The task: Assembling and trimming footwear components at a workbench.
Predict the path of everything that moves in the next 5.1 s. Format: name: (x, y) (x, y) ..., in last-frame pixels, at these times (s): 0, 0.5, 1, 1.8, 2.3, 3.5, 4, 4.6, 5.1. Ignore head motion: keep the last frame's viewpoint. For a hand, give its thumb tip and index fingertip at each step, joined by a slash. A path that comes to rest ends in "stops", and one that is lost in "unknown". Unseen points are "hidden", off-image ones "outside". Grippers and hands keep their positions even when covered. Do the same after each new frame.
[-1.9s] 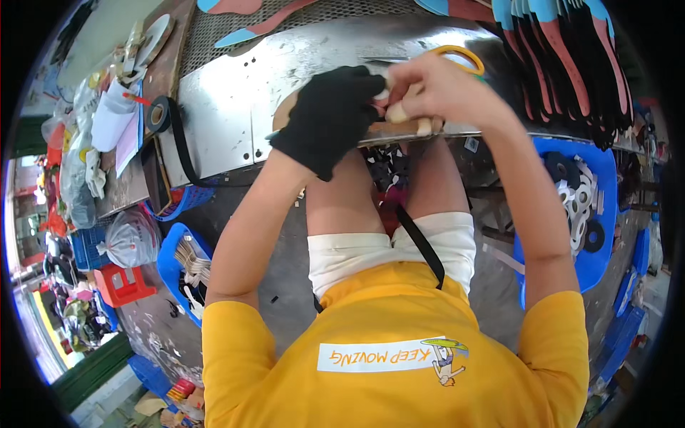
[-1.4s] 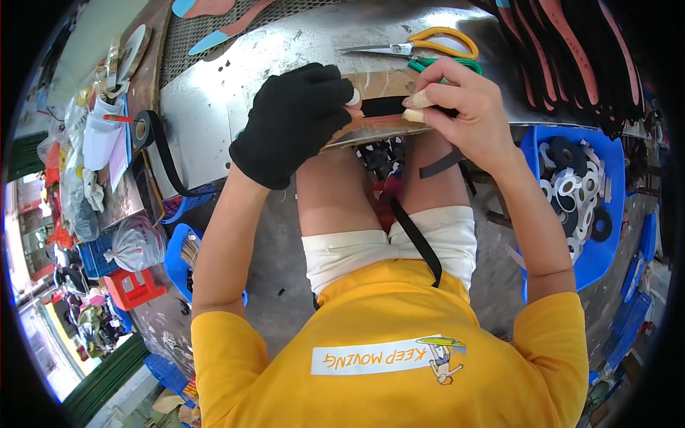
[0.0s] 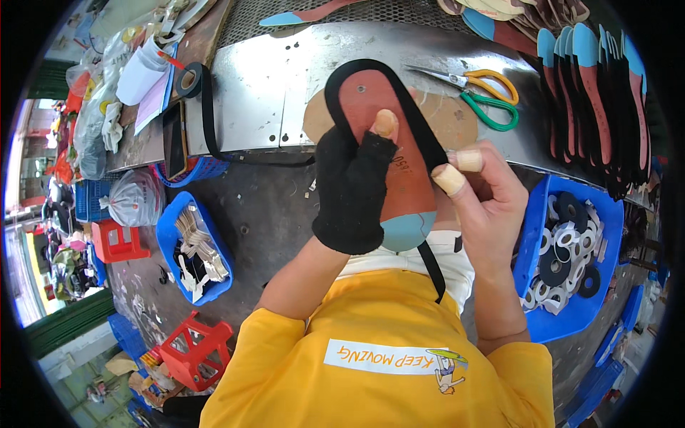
pink insole with blue toe: (390, 160) (387, 143) (349, 136) (354, 218) (367, 228) (419, 155) (421, 179) (432, 199) (434, 160)
scissors with green and yellow handles: (471, 88) (471, 88) (471, 88) (490, 139) (428, 255) (501, 103) stops
short black binding strip: (396, 80) (380, 45) (279, 47) (313, 153) (325, 161) (404, 48) (425, 76) (467, 120) (461, 71)
left hand: (392, 110)/(407, 112) (380, 82)/(393, 69) (388, 127)/(385, 113) (342, 179)/(356, 172) (354, 192)/(369, 185) (408, 166)/(411, 164) (421, 184)/(422, 170) (426, 205)/(430, 185) (416, 158)/(425, 155)
right hand: (439, 171)/(445, 164) (422, 159)/(428, 150) (433, 151)/(431, 157) (492, 174)/(492, 144) (413, 281)/(433, 255) (438, 163)/(440, 163) (438, 184)/(442, 187) (435, 138)/(445, 97) (465, 91)/(462, 82)

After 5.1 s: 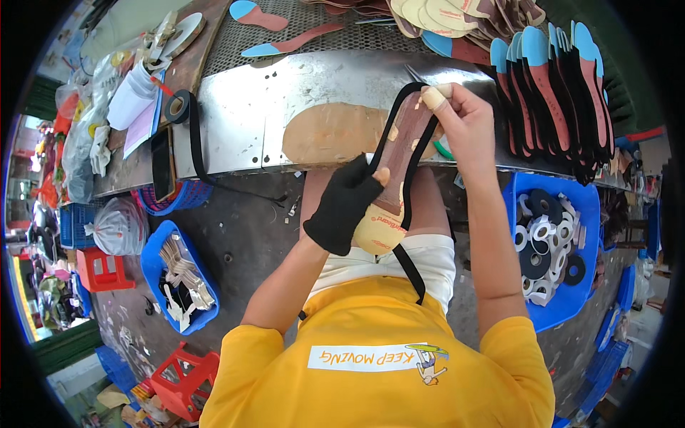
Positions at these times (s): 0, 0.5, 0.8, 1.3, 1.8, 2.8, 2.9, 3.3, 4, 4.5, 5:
pink insole with blue toe: (397, 166) (385, 169) (404, 141) (394, 157) (369, 155) hidden hidden hidden hidden hidden hidden
short black binding strip: (414, 87) (405, 87) (430, 82) (419, 68) (417, 84) hidden hidden hidden hidden hidden hidden
long black binding strip: (200, 171) (200, 171) (200, 171) (200, 171) (200, 171) (200, 174) (200, 174) (200, 174) (327, 171) (376, 205) (360, 195)
left hand: (381, 165)/(390, 163) (370, 170)/(375, 164) (388, 191)/(389, 166) (385, 194)/(386, 163) (333, 158)/(365, 160) (360, 224)/(357, 206) (364, 224)/(363, 208) (184, 144)/(167, 146) (344, 215)/(339, 203) (417, 240)/(422, 229) (330, 167)/(341, 177)
right hand: (418, 103)/(417, 96) (408, 112)/(412, 90) (382, 131)/(442, 65) (394, 103)/(427, 59) (424, 154)/(426, 129) (415, 152)/(423, 135) (428, 140)/(426, 115) (419, 125)/(418, 107) (375, 186)/(376, 186) (385, 192)/(376, 196) (447, 241)/(436, 227)

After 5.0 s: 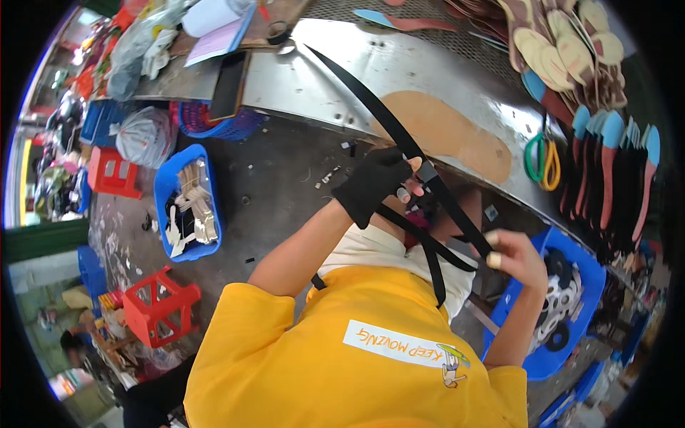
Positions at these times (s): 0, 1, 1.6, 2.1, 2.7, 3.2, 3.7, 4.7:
long black binding strip: (439, 193) (422, 145) (449, 249) (435, 240) (351, 197) (402, 237) (437, 223) (467, 240)
left hand: (414, 155)/(419, 168) (289, 115)/(297, 116) (374, 200)/(376, 191) (402, 233)/(405, 209) (253, 162)/(258, 147) (327, 167)/(340, 136) (148, 169)/(142, 167) (399, 216)/(400, 205)
right hand: (486, 262)/(479, 246) (481, 196)/(476, 189) (594, 255)/(597, 241) (422, 260)/(423, 220) (508, 238)/(507, 233) (485, 195)/(486, 172) (600, 328)/(598, 324) (447, 252)/(451, 242)

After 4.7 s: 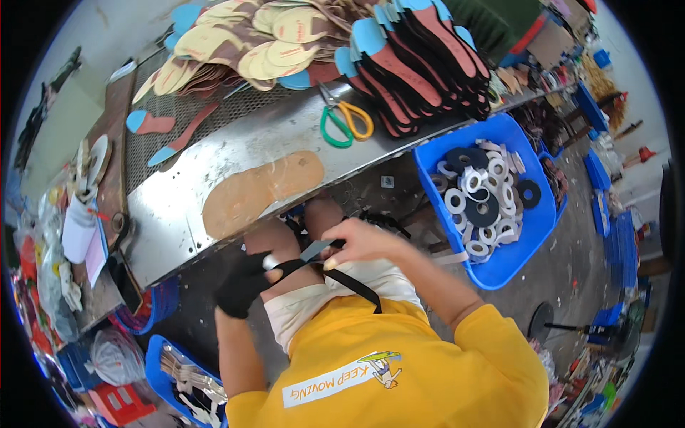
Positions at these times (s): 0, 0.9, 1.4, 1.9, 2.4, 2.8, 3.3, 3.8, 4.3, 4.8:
scissors with green and yellow handles: (340, 114) (340, 114) (340, 114) (340, 114) (340, 114) (340, 114) (340, 114) (338, 114) (352, 238) (351, 210)
long black binding strip: (314, 253) (363, 261) (536, 206) (529, 269) (239, 243) (262, 235) (299, 250) (302, 265) (308, 268) (308, 265)
left hand: (275, 276)/(273, 267) (353, 287)/(350, 279) (366, 227)/(365, 218) (405, 270)/(322, 66) (131, 342)/(125, 330) (241, 243)/(233, 228) (236, 259)/(237, 245) (270, 233)/(265, 221) (282, 247)/(268, 225) (287, 246)/(279, 230)
right hand: (337, 263)/(335, 253) (383, 267)/(383, 257) unknown

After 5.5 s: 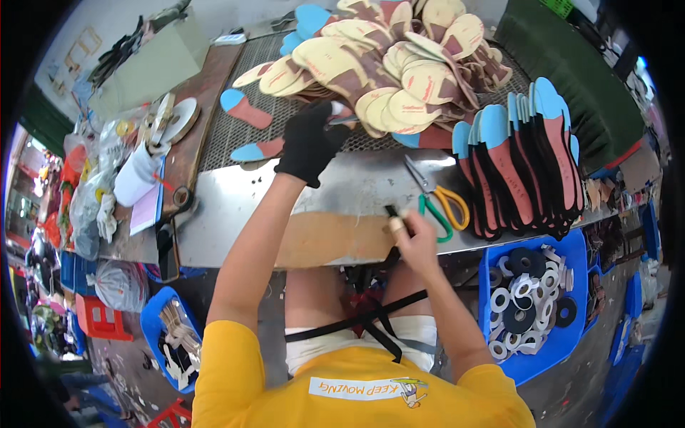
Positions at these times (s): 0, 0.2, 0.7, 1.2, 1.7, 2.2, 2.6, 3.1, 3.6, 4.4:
long black binding strip: (380, 305) (383, 296) (390, 288) (382, 297) (373, 306) (362, 311) (353, 318) (353, 241) (346, 323) (361, 312)
stack of pink, blue and cream insoles: (426, 77) (426, 77) (447, 75) (433, 27) (274, 130) (280, 161) stops
cream and brown insole: hidden hidden hidden hidden hidden (297, 153) (307, 133) (307, 77) (307, 77) hidden
pink insole with blue toe: hidden hidden hidden hidden hidden hidden hidden (290, 145) (316, 203) (342, 226)
left hand: (348, 132)/(343, 117) (400, 63)/(371, 46) (441, 55)/(411, 43) outside (229, 149)/(233, 120) (236, 194)/(221, 191) (305, 155)/(302, 121) (264, 82)/(255, 69) (294, 215)/(311, 197) (300, 235)/(297, 212)
right hand: (400, 217)/(404, 220) (393, 222)/(402, 225) (392, 224)/(400, 224) (393, 225)/(400, 222) (395, 220)/(396, 222) (392, 208)/(391, 207) (368, 190)/(368, 166) (310, 178)/(307, 162) (429, 216)/(423, 201) (400, 236)/(396, 222)

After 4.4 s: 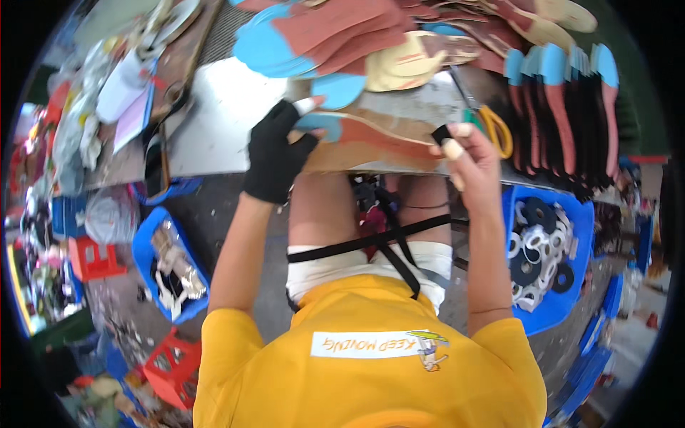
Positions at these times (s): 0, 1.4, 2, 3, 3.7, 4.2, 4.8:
long black binding strip: (391, 232) (355, 225) (370, 221) (391, 224) (399, 217) (399, 220) (420, 172)
pink insole with blue toe: (364, 131) (354, 127) (360, 132) (367, 137) (366, 149) (364, 149) (350, 196)
left hand: (320, 132)/(320, 101) (322, 130)/(319, 114) (321, 129)/(341, 118) (366, 126)/(371, 120) (380, 144)/(376, 136) (388, 148)/(390, 136) (356, 210)/(350, 188)
right hand: (446, 145)/(443, 128) (340, 125)/(346, 115) (380, 127)/(381, 117) (402, 120)/(400, 116) (431, 158)/(431, 147) (427, 153)/(427, 143) (460, 164)/(467, 174)

